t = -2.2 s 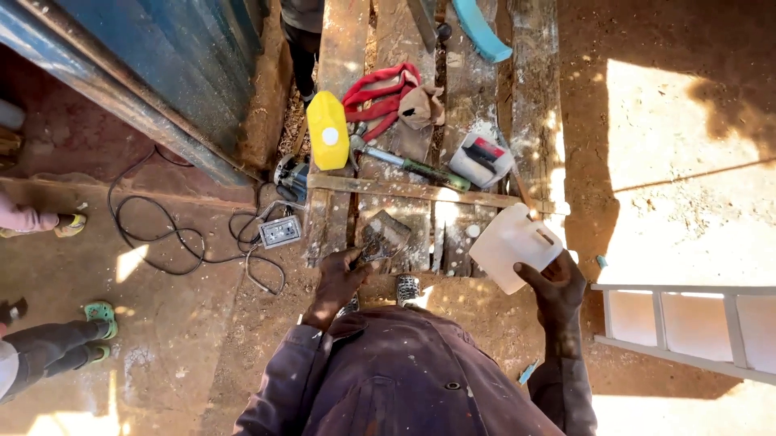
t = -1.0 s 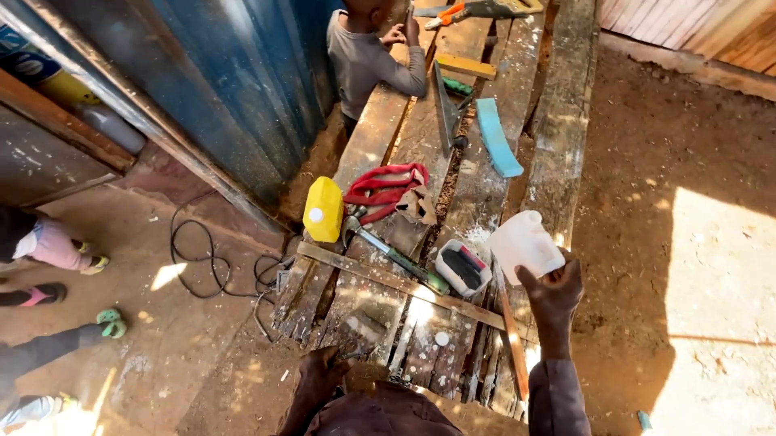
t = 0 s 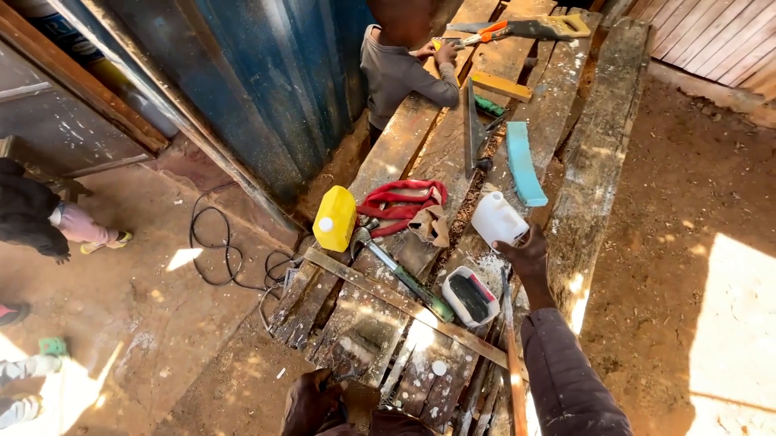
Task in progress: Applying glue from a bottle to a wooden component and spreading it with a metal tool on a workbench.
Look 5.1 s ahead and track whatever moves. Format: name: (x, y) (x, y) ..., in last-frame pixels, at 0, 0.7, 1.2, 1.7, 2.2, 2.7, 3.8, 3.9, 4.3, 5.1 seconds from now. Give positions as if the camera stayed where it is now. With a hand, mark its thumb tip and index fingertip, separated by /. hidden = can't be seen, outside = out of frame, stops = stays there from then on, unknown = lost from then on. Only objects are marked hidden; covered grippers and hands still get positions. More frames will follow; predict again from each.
claw hammer with green grip: (395, 269) (395, 269) (395, 269) (390, 266) (408, 339) (400, 366) (404, 373) (409, 376) (414, 388) (389, 359)
worn paint-crusted paintbrush: (352, 355) (369, 338) (365, 342) (357, 336) (351, 340) (357, 339) (355, 342) stops
left hand: (346, 382)/(332, 396) (355, 371)/(347, 370) (348, 366)/(332, 376) (346, 356)/(325, 372) (337, 358)/(334, 390) (340, 361)/(340, 383) stops
right hand: (493, 240)/(522, 222) (463, 368)/(466, 364) (415, 306)/(407, 295) (398, 297)/(407, 284) (407, 349)/(401, 372) (400, 377)/(383, 402) (401, 384)/(392, 410) (403, 388)/(391, 412) (408, 396)/(397, 422) (385, 366)/(377, 403)

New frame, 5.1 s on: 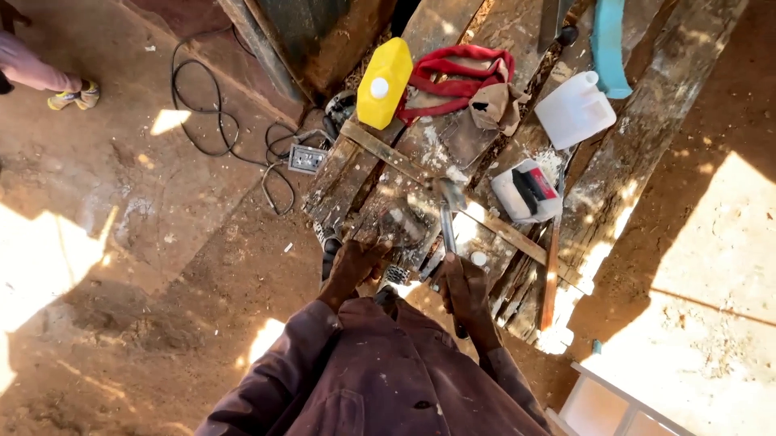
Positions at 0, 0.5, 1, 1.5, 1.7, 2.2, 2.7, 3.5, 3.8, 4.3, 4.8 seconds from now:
claw hammer with green grip: (450, 246) (445, 244) (433, 240) (446, 254) (451, 256) (468, 257) (464, 250) (466, 250) (451, 254) (448, 241) (441, 242)
worn paint-crusted paintbrush: (400, 226) (403, 226) (398, 222) (399, 226) (385, 225) (401, 230) (393, 220) stops
left hand: (391, 243)/(386, 265) (393, 242)/(384, 269) (386, 244)/(384, 266) (380, 240)/(377, 266) (372, 240)/(365, 251) (395, 253)/(385, 249) (394, 244)/(380, 240) (394, 243)/(376, 240) (392, 246)/(372, 234) (396, 244)/(374, 247) (397, 245)/(373, 247)
right hand: (455, 253)/(441, 286) (445, 249)/(436, 285) (435, 252)/(429, 280) (449, 269)/(444, 293) (452, 272)/(444, 293) (467, 273)/(467, 301) (464, 267)/(455, 298) (466, 265)/(449, 285) (455, 268)/(446, 298) (452, 252)/(438, 286) (442, 252)/(430, 277)

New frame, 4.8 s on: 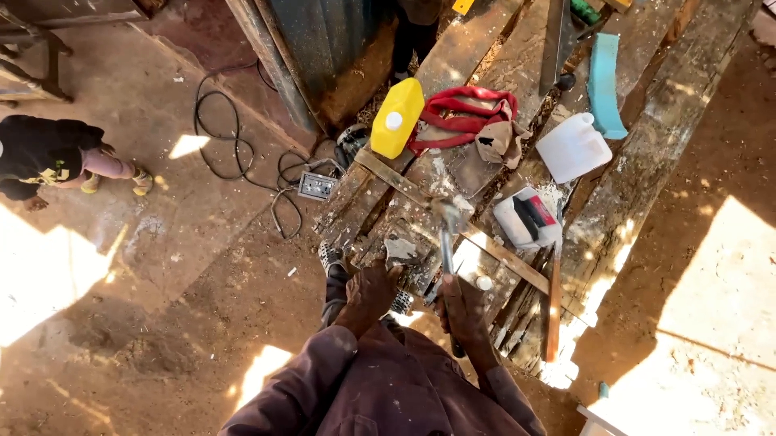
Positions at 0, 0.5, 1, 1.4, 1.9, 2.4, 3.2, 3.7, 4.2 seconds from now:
claw hammer with green grip: (447, 265) (430, 262) (442, 256) (445, 257) (456, 263) (471, 293) (454, 277) (453, 275) (433, 267)
worn paint-crusted paintbrush: (401, 249) (399, 247) (402, 252) (400, 248) (400, 250) (422, 250) (398, 245) stops
left hand: (403, 269)/(380, 271) (400, 266)/(380, 273) (402, 267)/(378, 265) (410, 268)/(383, 267) (396, 273)/(383, 264) (399, 265)/(403, 290) (383, 256)/(372, 279) stops
right hand: (449, 276)/(437, 300) (437, 271)/(430, 298) (445, 267)/(435, 292) (448, 268)/(435, 290) (456, 277)/(444, 303) (475, 305)/(457, 323) (456, 284)/(444, 309) (454, 283)/(440, 312) (438, 277)/(434, 304)

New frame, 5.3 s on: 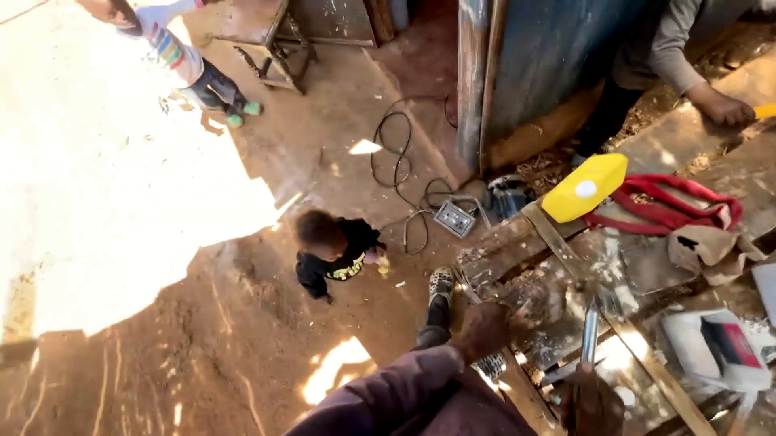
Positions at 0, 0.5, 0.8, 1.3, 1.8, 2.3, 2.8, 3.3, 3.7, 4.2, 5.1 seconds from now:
claw hammer with green grip: (588, 354) (613, 350) (595, 349) (607, 355) (617, 353) (582, 353) (594, 352) (606, 352) (605, 352) (607, 360) (623, 379)
left hand: (508, 318)/(509, 313) (514, 321)/(500, 306) (513, 321)/(498, 311) (516, 323)/(503, 311) (510, 322)/(496, 312) (511, 320)/(497, 309) (512, 318)/(500, 308) (515, 319)/(500, 308) (514, 320)/(502, 307) (513, 317)/(503, 307) (520, 315)/(493, 311)
right hand: (592, 357)/(562, 402) (611, 370)/(578, 376) (601, 362)/(578, 384) (600, 378)/(580, 397) (615, 371)/(587, 385) (593, 372)/(572, 391) (596, 367)/(576, 391) (609, 369)/(584, 388) (606, 367)/(584, 390) (608, 373)/(585, 397) (629, 404)/(607, 421)

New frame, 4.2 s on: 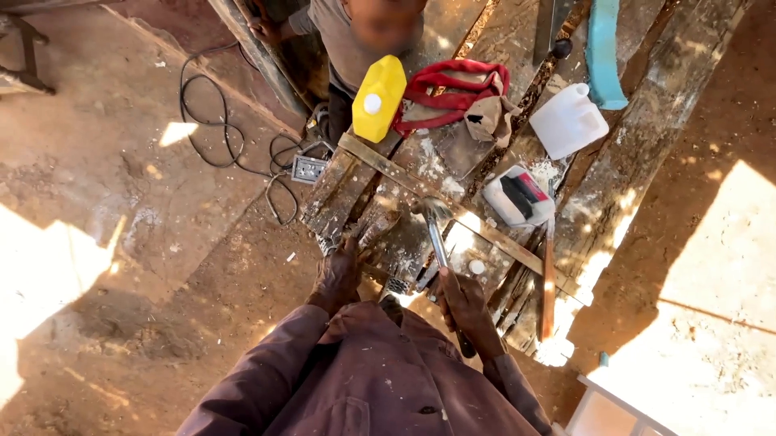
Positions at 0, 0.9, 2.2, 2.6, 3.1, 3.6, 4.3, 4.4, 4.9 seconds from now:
claw hammer with green grip: (441, 257) (460, 265) (457, 261) (462, 254) (443, 266) (439, 262) (436, 263) (435, 258) (446, 250)
right hand: (444, 268)/(436, 296) (468, 283)/(459, 305) (459, 279)/(447, 295) (461, 270)/(446, 288) (452, 277)/(440, 299) (443, 274)/(438, 301) (444, 276)/(434, 300) (442, 272)/(434, 297) (449, 271)/(440, 301)

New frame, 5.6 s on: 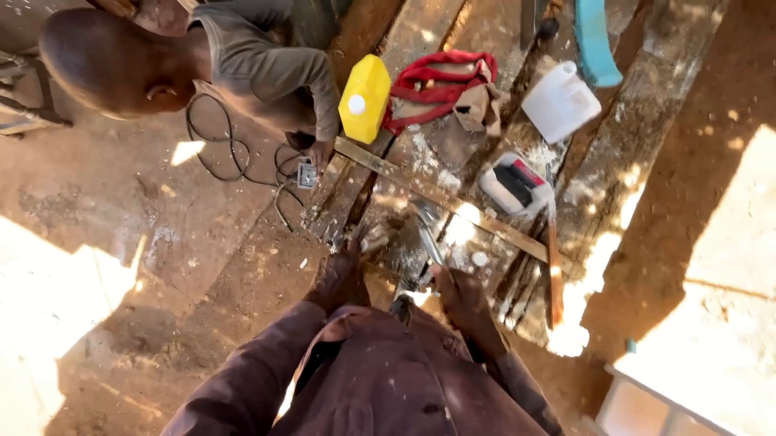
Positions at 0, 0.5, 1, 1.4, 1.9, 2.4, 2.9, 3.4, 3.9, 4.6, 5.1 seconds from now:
claw hammer with green grip: (435, 253) (436, 262) (445, 265) (437, 258) (462, 270) (483, 290) (463, 259) (449, 242) (441, 258) (445, 241) hidden
worn paint-crusted paintbrush: (376, 233) (378, 233) (377, 235) (382, 233) (358, 229) (378, 218) (377, 226) (380, 229) (381, 229) (382, 230) hidden
left hand: (371, 256)/(357, 252) (372, 260)/(357, 255) (368, 261)/(356, 249) (371, 261)/(358, 254) (361, 250)/(340, 241) (374, 244)/(367, 250) (376, 253)/(359, 245) (378, 255)/(363, 249) (377, 255)/(361, 250) (377, 254)/(360, 252) (333, 277)/(354, 283)
right hand: (444, 265)/(439, 290) (441, 277)/(439, 300) (449, 273)/(441, 297) (434, 271)/(434, 291) (462, 286)/(467, 305) (482, 308)/(478, 309) (468, 275)/(453, 303) (455, 264)/(436, 287) (445, 265)/(432, 287) (447, 252)/(439, 282) (438, 296)/(440, 279)

